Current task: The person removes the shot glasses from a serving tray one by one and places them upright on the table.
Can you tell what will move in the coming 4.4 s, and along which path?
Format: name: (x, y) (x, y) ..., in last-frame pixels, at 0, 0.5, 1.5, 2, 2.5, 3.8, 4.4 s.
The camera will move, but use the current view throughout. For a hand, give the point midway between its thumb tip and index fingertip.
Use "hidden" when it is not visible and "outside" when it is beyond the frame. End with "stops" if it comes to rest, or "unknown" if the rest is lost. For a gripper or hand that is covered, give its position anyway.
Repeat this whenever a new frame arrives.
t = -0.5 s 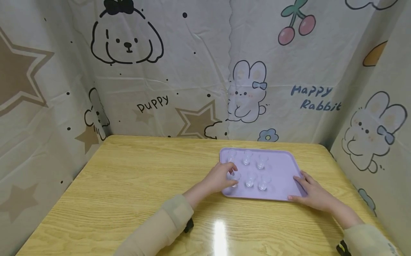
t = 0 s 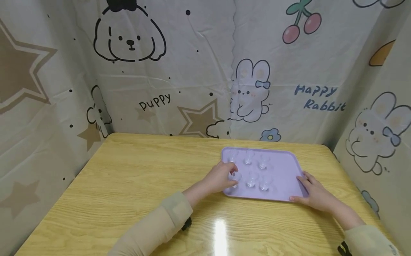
clear shot glass: (235, 179) (227, 173) (205, 145) (202, 148) stops
left hand: (236, 176) (228, 171) (208, 142) (204, 145) (204, 143) (238, 155) (254, 170)

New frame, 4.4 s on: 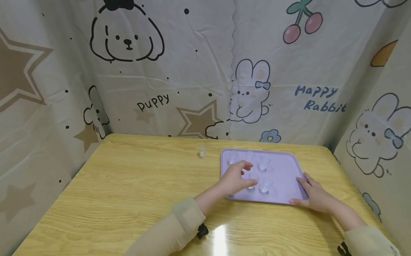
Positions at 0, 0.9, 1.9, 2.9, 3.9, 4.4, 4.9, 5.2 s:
clear shot glass: (251, 182) (251, 180) (233, 165) (182, 144) (184, 149) stops
left hand: (254, 172) (252, 176) (234, 161) (187, 141) (186, 143) (190, 143) (200, 147) (211, 151)

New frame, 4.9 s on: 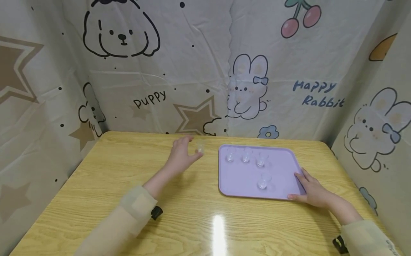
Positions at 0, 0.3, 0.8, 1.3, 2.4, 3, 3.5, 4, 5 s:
clear shot glass: (262, 183) (262, 183) (262, 183) (262, 183) (263, 180) (261, 177) (248, 163) (225, 142) (164, 128)
left hand: (198, 144) (209, 148) (233, 159) (254, 167) (262, 178) (260, 177) (250, 161) (225, 140) (165, 127)

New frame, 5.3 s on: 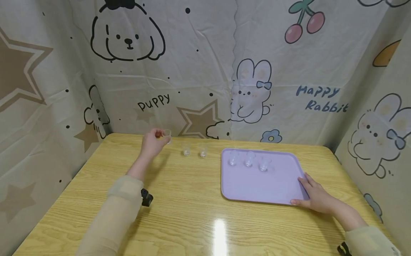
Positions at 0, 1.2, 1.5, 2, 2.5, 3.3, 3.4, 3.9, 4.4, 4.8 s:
clear shot glass: (166, 137) (169, 148) stops
left hand: (168, 135) (170, 141) (172, 138) (181, 135) (202, 136) (230, 145) (232, 147) (235, 153) (233, 154) (231, 153)

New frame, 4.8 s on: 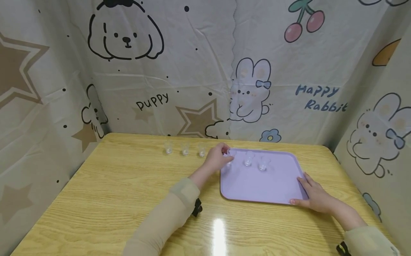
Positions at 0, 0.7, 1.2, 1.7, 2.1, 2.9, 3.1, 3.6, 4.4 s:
clear shot glass: (229, 159) (214, 153) (203, 161) (200, 166) stops
left hand: (230, 153) (215, 150) (204, 157) (202, 163) (201, 162) (208, 155) (212, 152) (229, 145) (249, 150)

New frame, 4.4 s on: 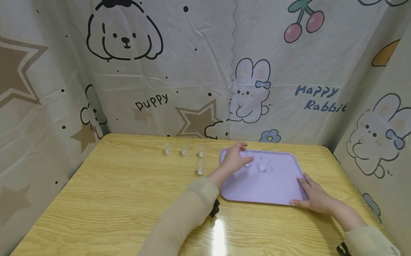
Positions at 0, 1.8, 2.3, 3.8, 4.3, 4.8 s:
clear shot glass: (247, 161) (236, 143) (209, 140) (183, 165) stops
left hand: (248, 150) (237, 138) (210, 135) (184, 160) (184, 155) (197, 148)

